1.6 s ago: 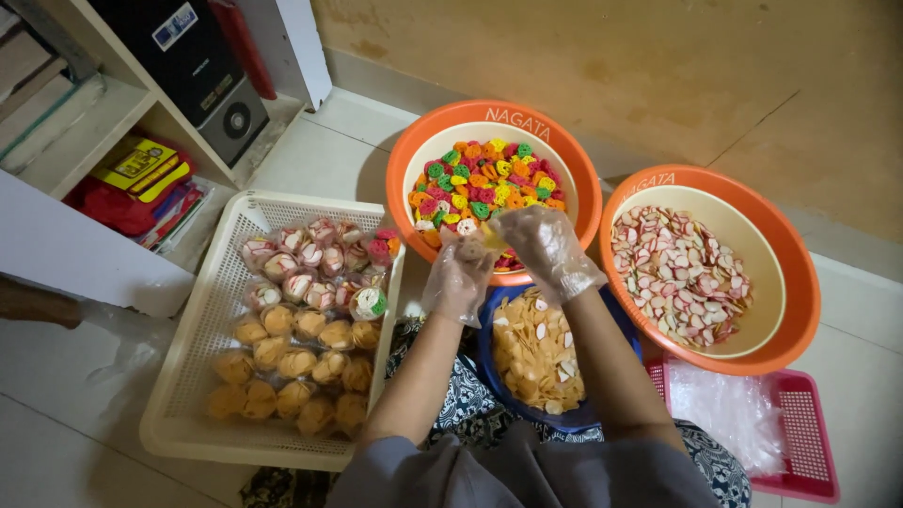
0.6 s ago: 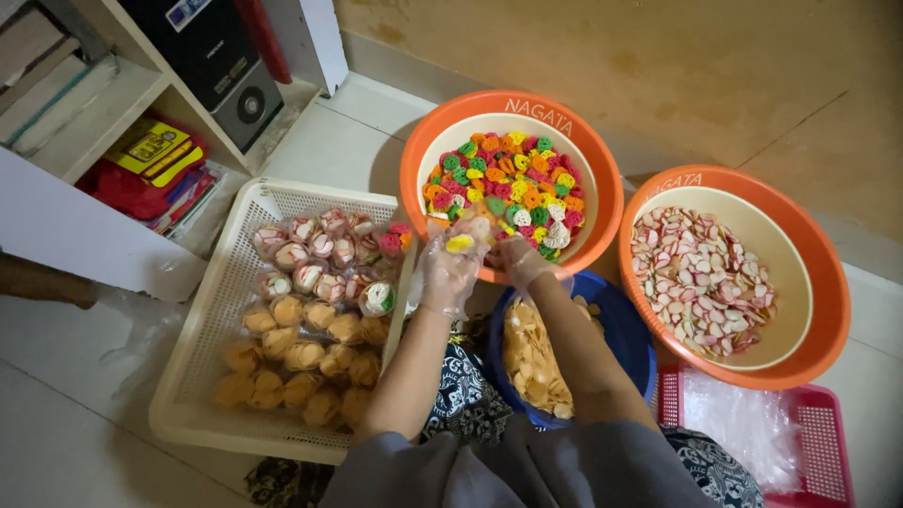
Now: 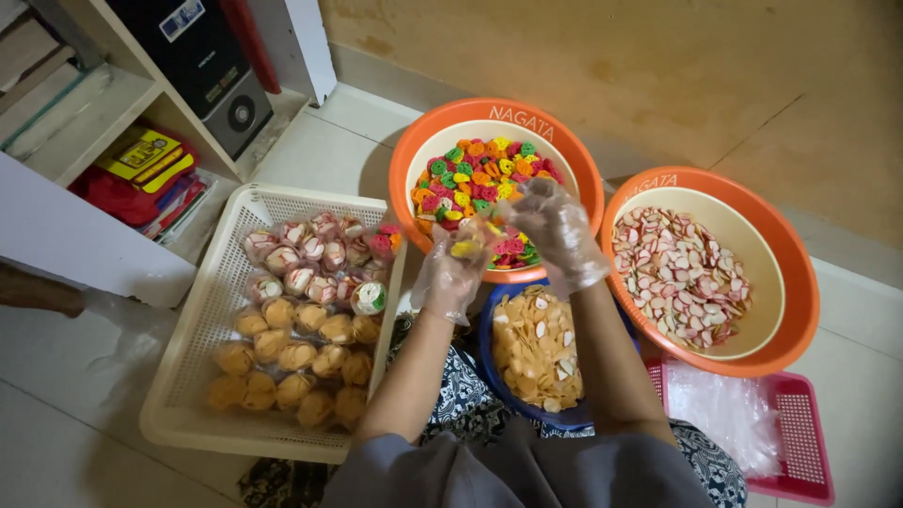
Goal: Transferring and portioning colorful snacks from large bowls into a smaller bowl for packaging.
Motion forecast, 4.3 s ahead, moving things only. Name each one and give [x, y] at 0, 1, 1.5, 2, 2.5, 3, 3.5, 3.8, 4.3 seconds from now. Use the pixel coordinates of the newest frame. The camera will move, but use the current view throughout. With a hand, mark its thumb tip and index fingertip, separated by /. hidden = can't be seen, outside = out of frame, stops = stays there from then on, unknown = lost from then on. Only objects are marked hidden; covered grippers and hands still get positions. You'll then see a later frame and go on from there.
clear plastic bag of colorful crackers: [470, 243] [458, 234] [464, 239] [473, 245] [481, 247] [483, 249] [485, 249] [485, 258] [488, 259]
left hand: [444, 223]/[462, 227] [430, 222]/[450, 224] [430, 226]/[453, 230] [459, 223]/[471, 232] [459, 236]/[474, 239] [463, 229]/[478, 233] [466, 246]/[475, 245] [477, 248]/[480, 250] [476, 244]/[486, 244]
right hand: [495, 214]/[504, 209] [500, 248]/[513, 253] [504, 199]/[509, 197] [474, 218]/[480, 203] [492, 237]/[487, 221] [518, 177]/[523, 180] [486, 238]/[488, 234] [497, 261]/[502, 257] [519, 248]/[518, 247]

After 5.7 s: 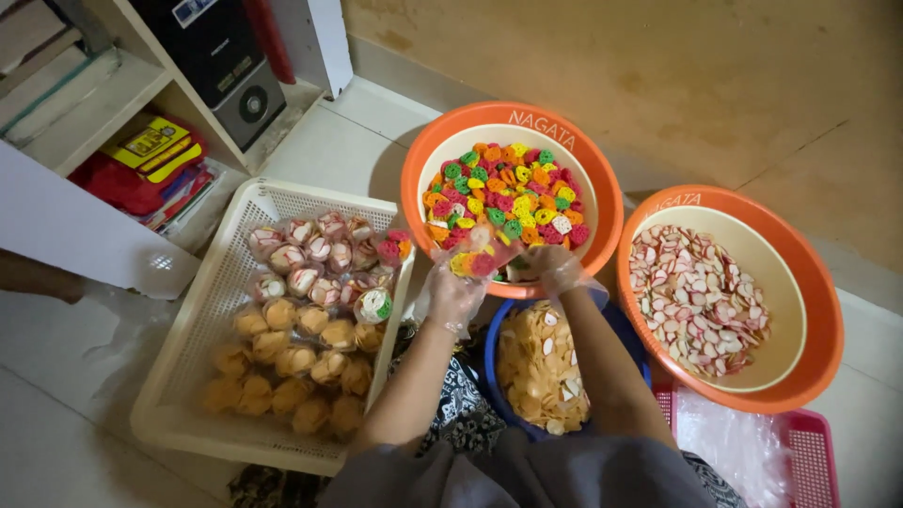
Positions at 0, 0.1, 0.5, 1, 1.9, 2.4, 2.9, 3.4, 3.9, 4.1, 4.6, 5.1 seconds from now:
left hand: [451, 237]/[467, 248] [449, 239]/[465, 248] [460, 247]/[471, 253] [474, 249]/[482, 256] [437, 247]/[455, 248] [440, 245]/[461, 247] [463, 253]/[480, 253] [460, 238]/[470, 244] [445, 248]/[453, 251] [446, 247]/[456, 250] [462, 246]/[464, 254] [463, 240]/[471, 252]
right hand: [535, 284]/[541, 267] [524, 255]/[530, 258] [541, 221]/[541, 213] [499, 239]/[506, 231] [512, 270]/[513, 250] [531, 242]/[534, 248] [500, 226]/[508, 218] [534, 214]/[539, 219] [494, 264]/[496, 248] [510, 247]/[512, 254] [500, 233]/[509, 203] [543, 223]/[542, 223]

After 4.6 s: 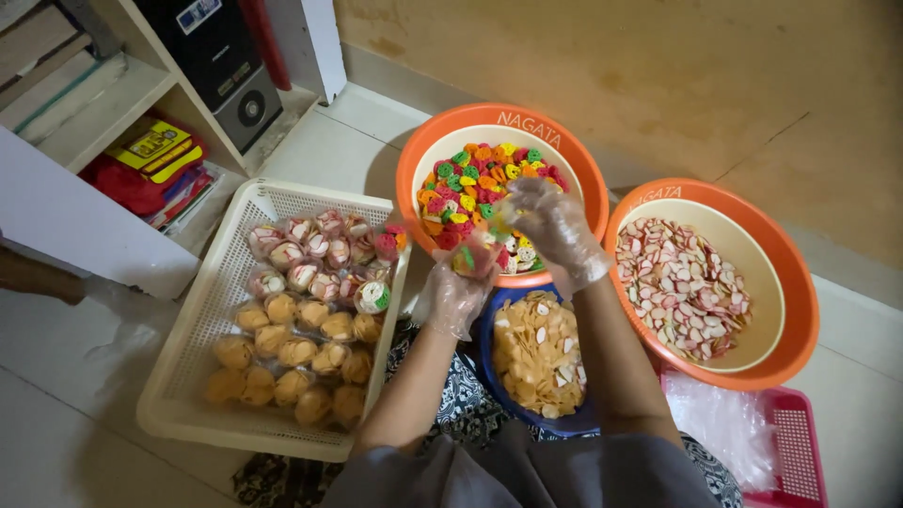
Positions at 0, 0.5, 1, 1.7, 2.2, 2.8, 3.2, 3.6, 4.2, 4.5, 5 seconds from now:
left hand: [462, 236]/[463, 244] [463, 230]/[470, 242] [451, 235]/[459, 239] [458, 240]/[467, 247] [455, 239]/[464, 245] [432, 239]/[449, 240] [446, 241]/[456, 241] [461, 237]/[473, 245] [452, 242]/[460, 249] stops
right hand: [498, 219]/[506, 191] [538, 215]/[537, 216] [514, 264]/[519, 260] [500, 208]/[502, 203] [517, 174]/[509, 194] [505, 266]/[517, 255] [513, 218]/[517, 212] [496, 232]/[494, 221] [521, 265]/[523, 250] [519, 272]/[514, 265] [510, 212]/[520, 199]

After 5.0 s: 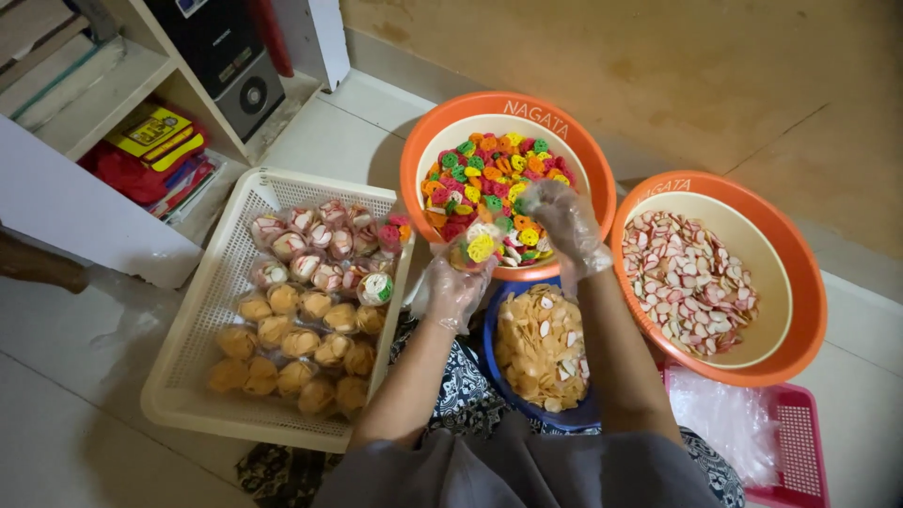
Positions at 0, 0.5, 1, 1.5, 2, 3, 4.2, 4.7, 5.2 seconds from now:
clear plastic bag of colorful crackers: [476, 247] [482, 247] [472, 236] [474, 237] [478, 244] [472, 239] [487, 336] [458, 342] [373, 322]
left hand: [455, 236]/[467, 239] [464, 231]/[473, 237] [454, 233]/[465, 237] [449, 237]/[465, 234] [448, 228]/[469, 230] [448, 231]/[463, 232] [487, 324]/[500, 305] [436, 354]/[463, 344] [370, 307]/[371, 298]
right hand: [516, 207]/[526, 192] [487, 234]/[483, 232] [493, 266]/[497, 264] [513, 232]/[516, 241] [519, 189]/[523, 194] [516, 221]/[518, 215] [502, 351]/[505, 298] [474, 348]/[476, 337] [358, 335]/[362, 319]

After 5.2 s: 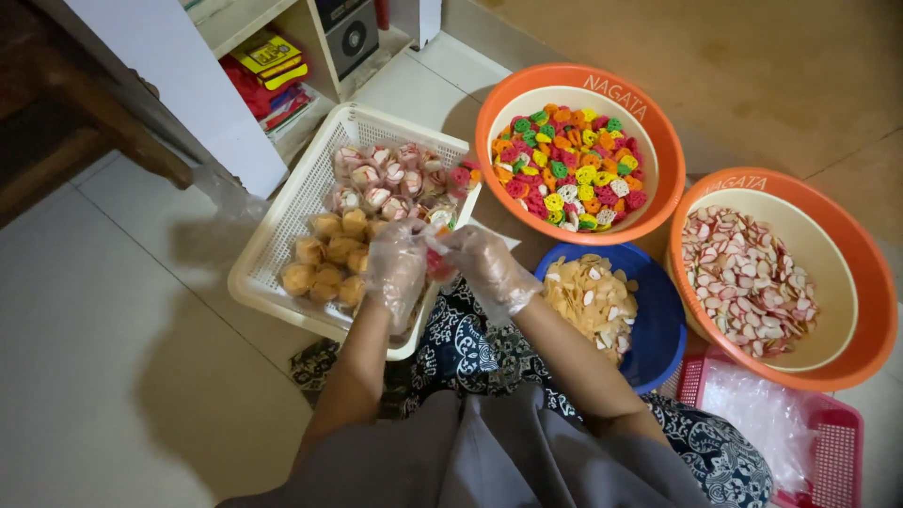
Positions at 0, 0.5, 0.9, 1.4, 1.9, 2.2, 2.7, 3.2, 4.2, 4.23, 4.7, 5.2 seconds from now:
small clear plastic bag: hidden hidden hidden hidden hidden hidden hidden hidden [750, 336] [732, 329] [604, 277] [606, 292]
spare clear plastic bag: hidden hidden hidden hidden hidden hidden hidden hidden [749, 336] [732, 329] [622, 282] [613, 297]
left hand: [435, 244]/[436, 237] [443, 238]/[441, 235] [438, 246]/[438, 242] [422, 243]/[416, 242] [518, 248]/[515, 240] [602, 289]/[596, 285] [681, 367]/[682, 359] [694, 381]/[698, 378] [683, 375]/[695, 372] [676, 367]/[683, 361] [560, 303]/[561, 300] [593, 334]/[614, 325]
right hand: [424, 261]/[429, 249] [426, 263]/[440, 261] [434, 271]/[440, 270] [451, 269]/[449, 263] [510, 273]/[507, 272] [570, 305]/[572, 297] [705, 372]/[717, 359] [736, 410]/[784, 405] [720, 358]/[739, 349] [697, 348]/[717, 338] [574, 315]/[582, 291] [639, 304]/[658, 284]

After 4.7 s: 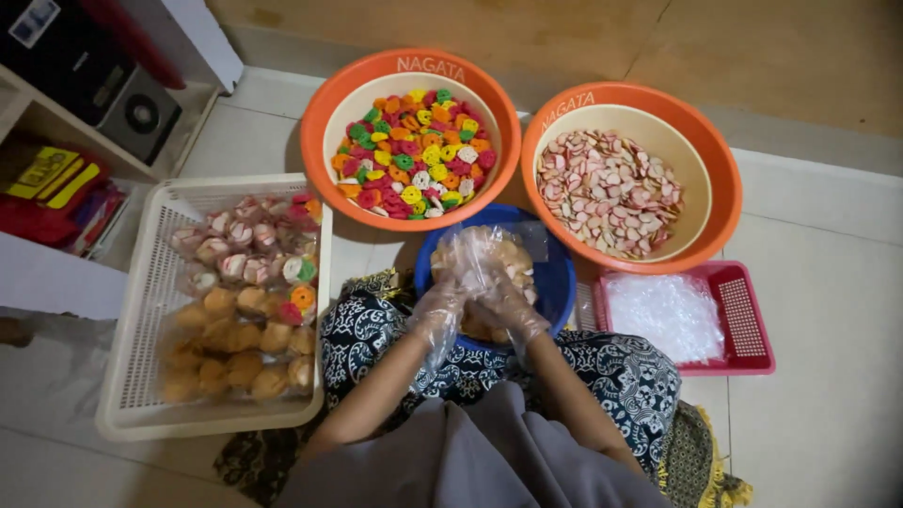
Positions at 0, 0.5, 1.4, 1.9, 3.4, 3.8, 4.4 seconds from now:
small clear plastic bag: [480, 251] [481, 267] [479, 266] [479, 261] [437, 233] [409, 208] [407, 196]
spare clear plastic bag: [497, 248] [489, 269] [487, 272] [488, 270] [477, 277] [469, 263] [469, 263]
left hand: [450, 293]/[449, 290] [484, 312]/[497, 296] [444, 280]/[448, 274] [452, 242]/[444, 246] [435, 228]/[421, 226] [410, 226]/[414, 230] [370, 200]/[373, 220]
right hand: [466, 299]/[468, 272] [514, 265]/[527, 237] [493, 258]/[497, 268] [510, 244]/[518, 237] [456, 200]/[434, 210] [458, 197]/[461, 194] [430, 172]/[441, 163]

